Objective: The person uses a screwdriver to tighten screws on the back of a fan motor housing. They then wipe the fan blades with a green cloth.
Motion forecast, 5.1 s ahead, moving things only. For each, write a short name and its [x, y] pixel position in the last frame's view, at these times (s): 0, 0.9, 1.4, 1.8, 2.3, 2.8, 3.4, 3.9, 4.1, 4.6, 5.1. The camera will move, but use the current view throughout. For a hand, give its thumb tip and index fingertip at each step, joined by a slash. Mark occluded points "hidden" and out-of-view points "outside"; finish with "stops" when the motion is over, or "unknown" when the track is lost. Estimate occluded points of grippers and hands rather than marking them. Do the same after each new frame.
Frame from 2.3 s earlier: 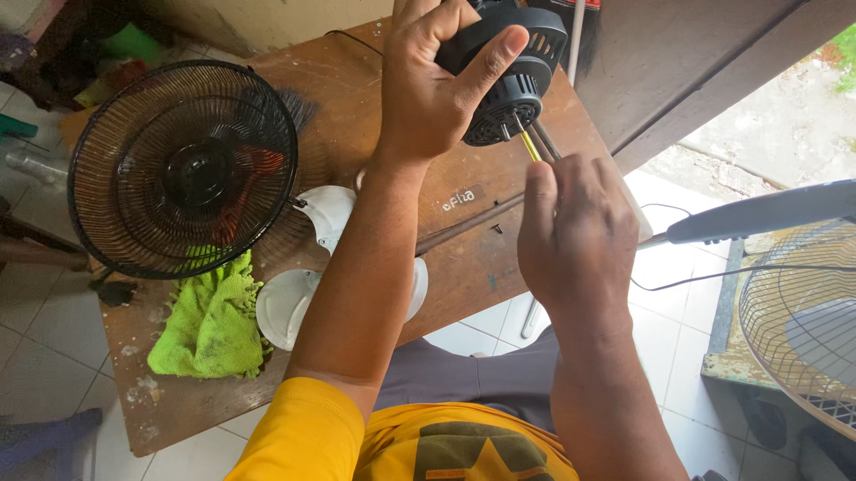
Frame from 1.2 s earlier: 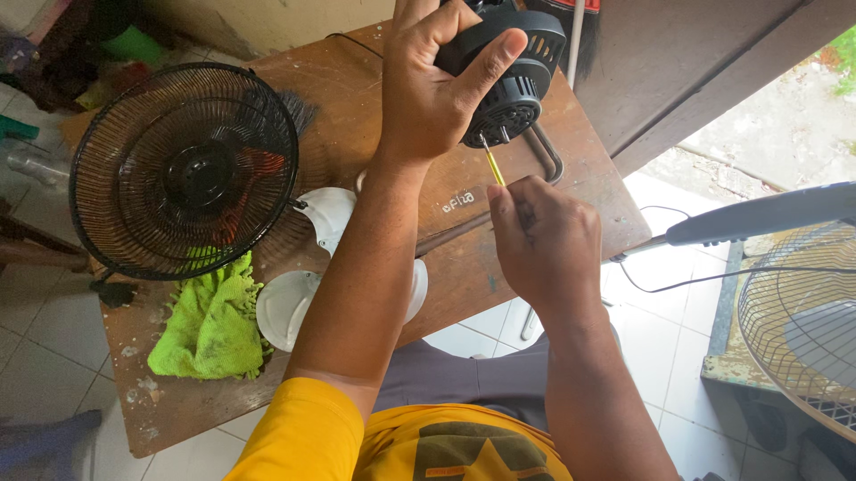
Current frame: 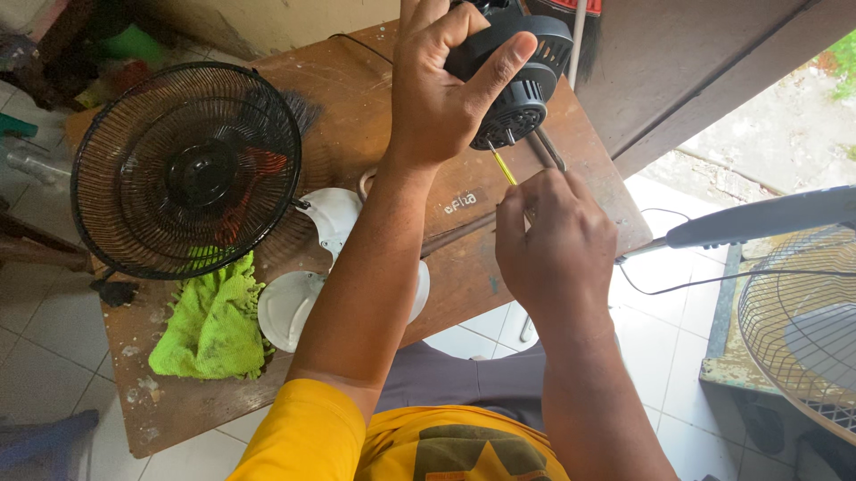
yellow screwdriver: [508, 174] [531, 160] [545, 199] [552, 213] [555, 206] [562, 198] [560, 187] [560, 201] [560, 203] [558, 205] [558, 197]
black vented motor cover: [514, 80] [515, 96] [528, 156] [534, 167] [537, 159] [542, 150] [535, 141] [537, 151] stops
black fan motor on metal stand: [495, 12] [501, 17] [502, 54] [481, 47] stops
left hand: [531, 46]/[490, 74] [475, 41]/[510, 38] [466, 17]/[501, 31] outside [370, 37]/[368, 15] [393, 72]/[383, 48] [361, 55]/[365, 48] [316, 145]/[300, 122] [328, 171]/[299, 120] [340, 120]/[318, 74] [441, 53]/[447, 64]
right hand: [514, 190]/[524, 199] [472, 151]/[551, 96] [485, 186]/[567, 146] [488, 195]/[562, 162] [497, 184]/[569, 157] [503, 181]/[574, 147] [498, 178]/[570, 139] [499, 182]/[569, 147] stops

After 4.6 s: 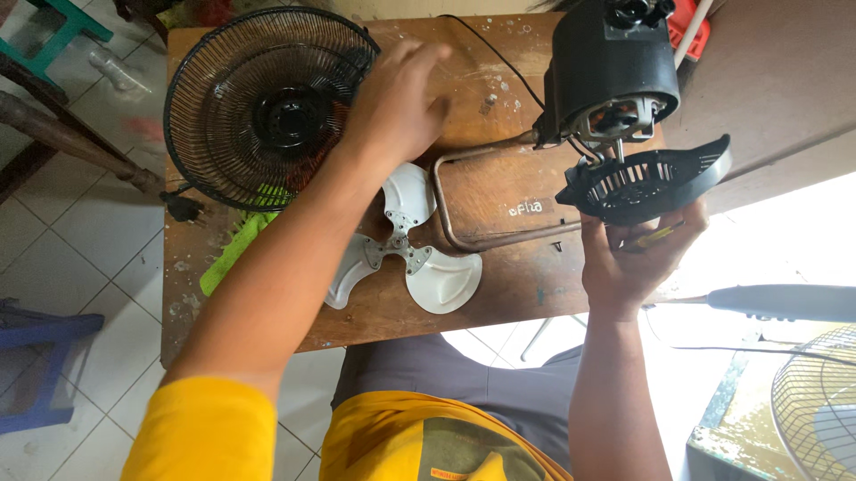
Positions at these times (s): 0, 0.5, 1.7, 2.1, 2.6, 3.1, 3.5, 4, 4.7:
yellow screwdriver: [650, 239] [651, 232] [634, 250] [607, 262] [619, 167] [629, 178] stops
black vented motor cover: [641, 186] [636, 180] [630, 197] [592, 191] [548, 165] [555, 170] [569, 169] [584, 170] [587, 162]
left hand: [446, 104]/[439, 54] [548, 62]/[550, 75] [539, 170]/[534, 132] [601, 238]/[577, 191] [536, 197]/[530, 151] [538, 193]/[543, 163] [558, 195]/[560, 159] [581, 200]/[571, 164] [584, 192]/[574, 155]
right hand: [591, 206]/[676, 188] [589, 205]/[671, 189] [569, 213]/[676, 196] [548, 225]/[645, 208] [601, 168]/[596, 141] [600, 171]/[591, 153] [601, 165]/[601, 152] [610, 156]/[610, 151] [611, 150]/[606, 147]

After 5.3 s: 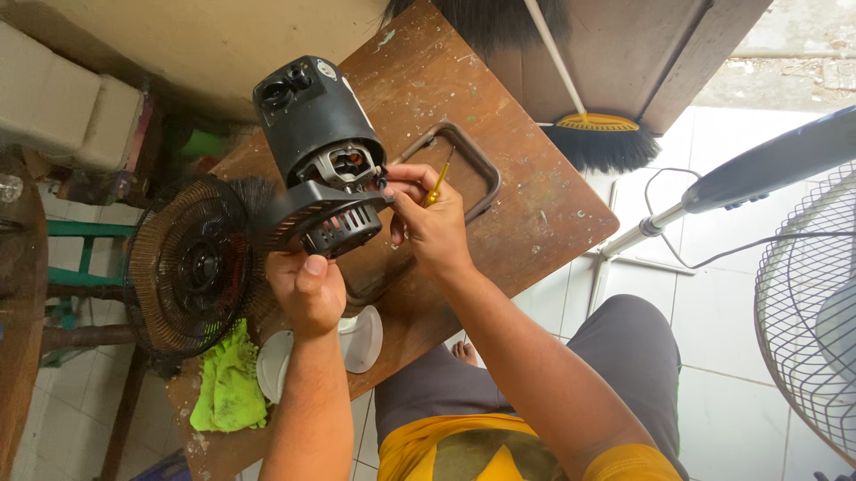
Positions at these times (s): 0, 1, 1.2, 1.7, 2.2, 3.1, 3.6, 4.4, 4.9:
yellow screwdriver: [436, 188] [448, 185] [444, 187] [439, 186] [435, 185] [431, 182] [426, 183] [418, 195] [419, 196]
black vented motor cover: [330, 218] [346, 215] [344, 216] [335, 224] [349, 231] [366, 238] [367, 238] [347, 238] [345, 206]
left hand: [314, 261]/[318, 222] [323, 246]/[298, 190] [310, 235]/[299, 202] [280, 250]/[299, 237] [193, 139]/[220, 82] [273, 57]/[316, 60] [261, 60]/[313, 67] [315, 283]/[295, 263] [298, 250]/[279, 233]

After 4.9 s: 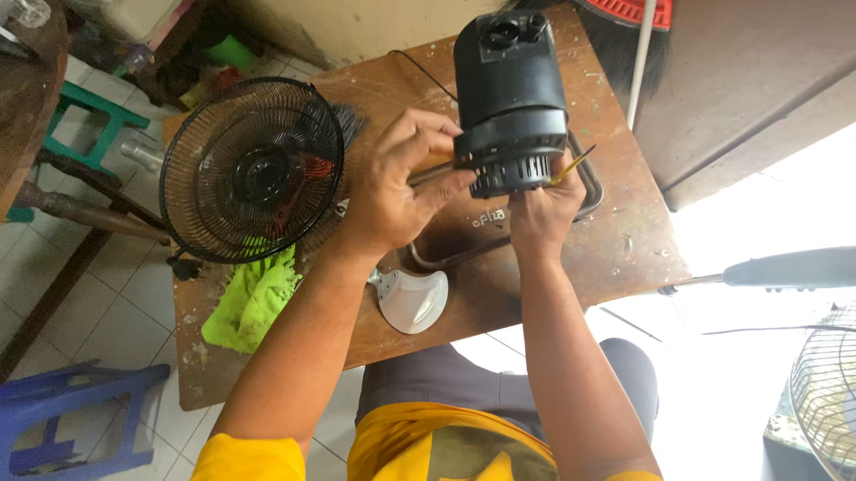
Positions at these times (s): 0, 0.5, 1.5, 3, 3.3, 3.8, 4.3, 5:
yellow screwdriver: [564, 171] [577, 154] hidden hidden hidden [582, 146] [574, 168] [575, 191]
black vented motor cover: [511, 154] [519, 180] [557, 175] [562, 176] [565, 176] [524, 132] [521, 128] [510, 133]
black fan motor on metal stand: [508, 73] [508, 73] [508, 73] [508, 73] [508, 73] [508, 73] [520, 77] [513, 93]
left hand: [479, 177]/[460, 154] [483, 209]/[473, 182] [484, 205]/[478, 183] [504, 218]/[499, 194] [498, 211]/[496, 190] [478, 154]/[456, 132] [491, 151]/[474, 140] [476, 144]/[466, 125]
right hand: [517, 154]/[525, 147] [519, 156]/[526, 152] [558, 145]/[538, 135] [553, 151]/[534, 138] [544, 152]/[531, 142] [519, 144]/[525, 138] [530, 151]/[531, 146] [532, 162]/[551, 133]

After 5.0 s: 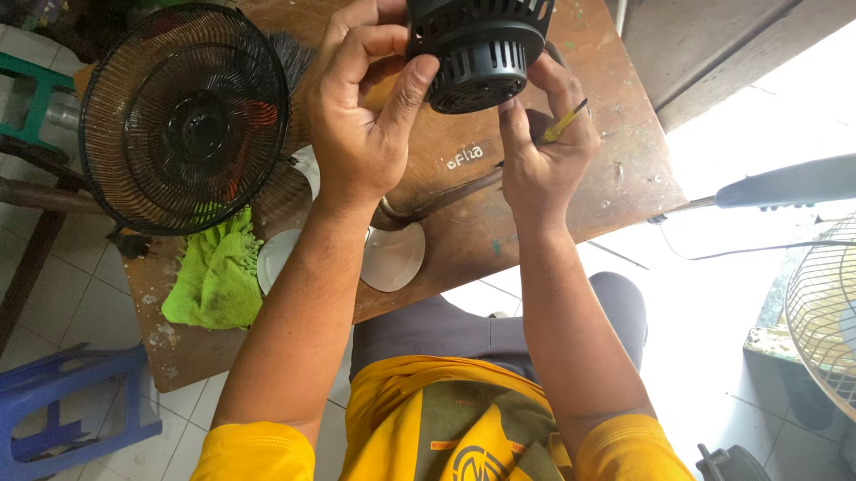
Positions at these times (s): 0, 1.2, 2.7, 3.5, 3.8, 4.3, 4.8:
yellow screwdriver: [560, 126] [499, 153] [495, 145] [576, 127] [561, 95] [556, 92] [548, 75]
black vented motor cover: [477, 53] [478, 59] [489, 54] [498, 40] [495, 44] [495, 47] [465, 37]
black fan motor on metal stand: [479, 4] hidden outside outside outside outside outside
left hand: [434, 66]/[421, 45] [428, 75]/[414, 52] [438, 68]/[433, 37] [475, 110]/outside [479, 121]/outside [496, 126]/outside [495, 107]/[467, 25]
right hand: [508, 92]/[528, 54] [445, 121]/[540, 66] [446, 108]/[538, 53] [528, 95]/[558, 57] [522, 89]/[515, 71] [511, 78]/[502, 86] [495, 69]/[497, 61]

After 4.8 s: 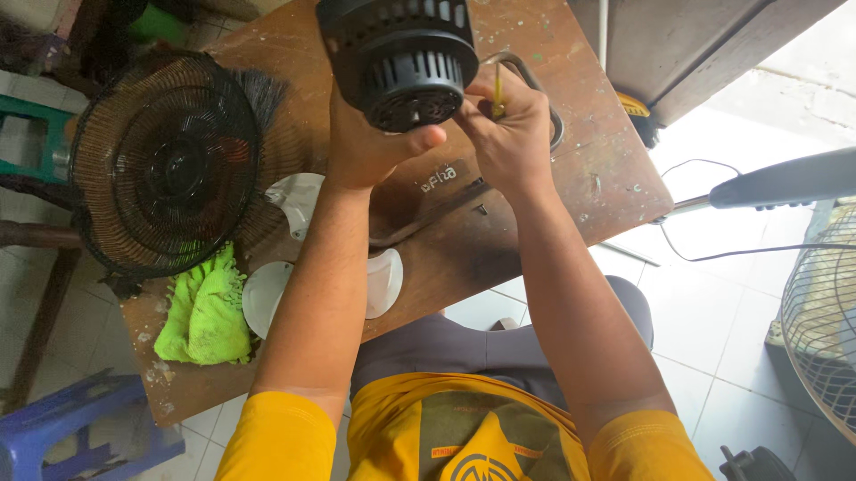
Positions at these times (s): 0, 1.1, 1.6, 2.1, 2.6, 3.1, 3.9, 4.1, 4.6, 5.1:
yellow screwdriver: [498, 99] hidden hidden [500, 33] [493, 104] [533, 135] [538, 173] [534, 171] [475, 210] [572, 191]
black vented motor cover: [408, 73] hidden hidden hidden [390, 50] [413, 57] [423, 53] [421, 57] [428, 57] [432, 62]
black fan motor on metal stand: [392, 11] [382, 56] [382, 51] [382, 44] outside [391, 4] [391, 25] [388, 29] [383, 43] [386, 52]
left hand: [443, 137]/[411, 61] [338, 23]/[351, 11] unknown

